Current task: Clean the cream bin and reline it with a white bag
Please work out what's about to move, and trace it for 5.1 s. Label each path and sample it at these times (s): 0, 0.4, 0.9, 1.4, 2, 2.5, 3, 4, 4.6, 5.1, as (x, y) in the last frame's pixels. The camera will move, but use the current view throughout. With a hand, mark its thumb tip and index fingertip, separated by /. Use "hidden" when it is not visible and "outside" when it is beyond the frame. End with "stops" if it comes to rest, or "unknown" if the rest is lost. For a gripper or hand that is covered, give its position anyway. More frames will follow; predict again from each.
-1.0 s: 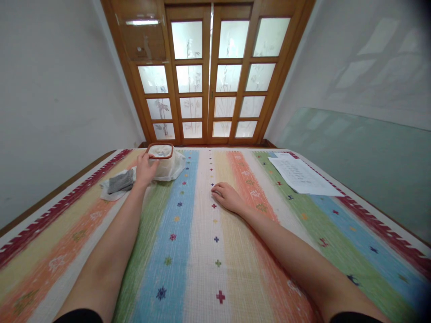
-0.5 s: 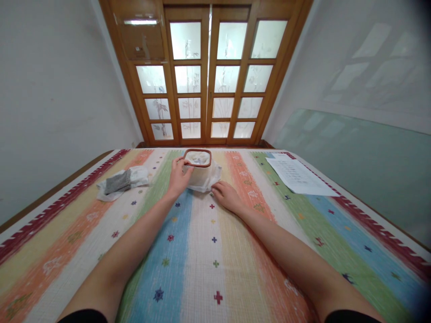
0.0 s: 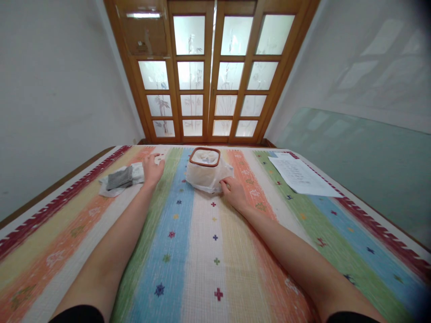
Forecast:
cream plastic bin: (203, 170) (203, 170) (203, 170) (203, 170) (203, 170) (214, 170) (212, 170) (213, 171) (215, 172) (219, 170)
brown bin rim ring: (205, 157) (205, 157) (205, 157) (205, 157) (208, 157) (212, 157) (211, 157) (215, 154) (217, 152) (221, 142)
white plastic bin liner: (207, 175) (207, 175) (208, 175) (208, 175) (208, 175) (217, 176) (216, 176) (216, 175) (218, 175) (222, 174)
gray cloth: (120, 179) (122, 177) (162, 176) (162, 179) (166, 181) stops
folded white plastic bag: (132, 179) (138, 176) (176, 179) (172, 186) (180, 181) stops
left hand: (162, 160)/(160, 155) (145, 174)/(137, 171) (182, 182)/(177, 175) (188, 181)/(189, 173) (196, 185)/(199, 175) (211, 175)/(201, 156) (213, 178)/(203, 160) (208, 179)/(202, 160) (208, 175)/(204, 161) (213, 174)/(205, 155)
right hand: (222, 182)/(220, 185) (222, 182)/(219, 185) (223, 181)/(220, 182) (213, 167)/(213, 155) (216, 165)/(215, 166) (217, 166)/(217, 167) (217, 166)/(217, 167) (221, 158)/(221, 160) (224, 152)/(223, 154) (228, 147)/(227, 148)

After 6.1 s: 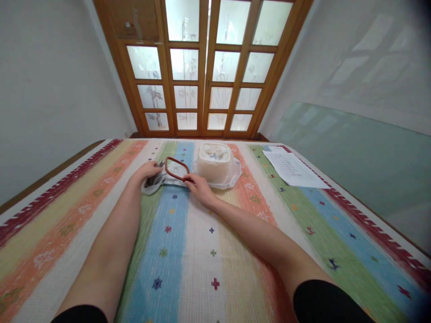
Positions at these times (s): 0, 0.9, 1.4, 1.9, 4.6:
brown bin rim ring: (177, 170) (177, 179) (172, 176) stops
gray cloth: (154, 176) (166, 175) (164, 168) (152, 173) (152, 173)
left hand: (163, 170)/(159, 171) (172, 174)/(168, 173) (168, 171)/(164, 169) (194, 182)/(196, 172) (191, 166)/(189, 160)
right hand: (185, 183)/(181, 181) (185, 191)/(180, 191) (197, 170)/(193, 171) (237, 147)/(234, 148) (229, 164)/(229, 166)

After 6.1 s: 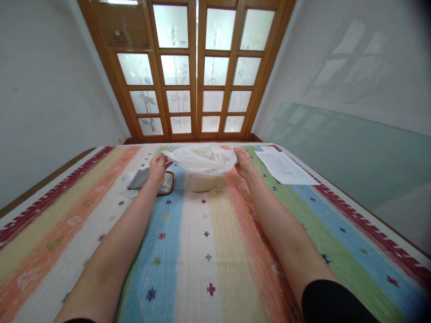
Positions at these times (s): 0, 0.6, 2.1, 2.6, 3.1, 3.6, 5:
white plastic bin liner: (202, 161) (200, 156) (208, 167) (209, 167) (209, 174) (202, 172) (205, 167)
left hand: (166, 152)/(169, 155) (158, 154)/(162, 161) (207, 178)/(199, 179) (186, 156)/(182, 160) (201, 177)/(202, 177) (193, 179)/(193, 180) (193, 189)/(194, 193)
right hand: (234, 147)/(235, 154) (240, 143)/(240, 149) (217, 153)/(218, 156) (224, 148)/(224, 152) (209, 162)/(211, 168) (211, 157)/(215, 164) (232, 143)/(231, 153)

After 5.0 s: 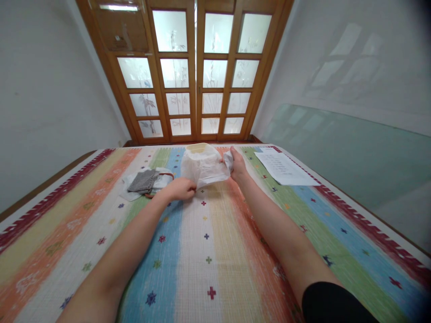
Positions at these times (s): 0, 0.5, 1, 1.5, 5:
white plastic bin liner: (205, 169) (202, 170) (199, 174) (200, 177) hidden
right hand: (231, 145)/(230, 154) (223, 151)/(222, 158) (204, 172)/(207, 176) (212, 166)/(212, 170) (205, 154)/(206, 147)

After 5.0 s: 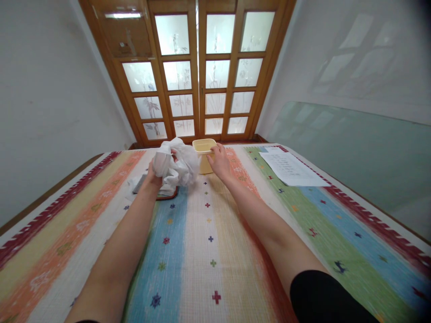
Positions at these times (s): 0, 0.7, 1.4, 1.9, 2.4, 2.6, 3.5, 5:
white plastic bin liner: hidden (189, 178) (192, 180) (197, 173) (203, 176) (206, 176) (186, 181) (190, 184)
right hand: (208, 156)/(209, 149) (192, 178)/(189, 175) (195, 174)/(192, 165) (218, 151)/(217, 151) (238, 136)/(237, 150) (245, 132)/(245, 151) (186, 189)/(183, 163) (193, 174)/(199, 185)

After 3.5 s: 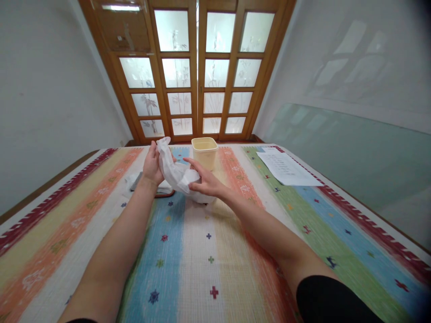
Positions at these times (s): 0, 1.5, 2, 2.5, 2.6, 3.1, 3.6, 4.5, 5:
white plastic bin liner: (185, 179) (189, 181) (197, 184) (199, 186) (201, 187) (201, 185) (204, 189) (202, 183) (201, 185)
left hand: (155, 137)/(169, 143) (166, 155)/(173, 157) (195, 167)/(190, 157) (192, 159)/(187, 162) (192, 159)/(188, 161) (197, 171)/(197, 159) (211, 179)/(207, 170) (200, 164)/(200, 164) (199, 166)/(195, 170)
right hand: (185, 186)/(183, 161) (193, 172)/(198, 183) (203, 160)/(206, 173) unknown

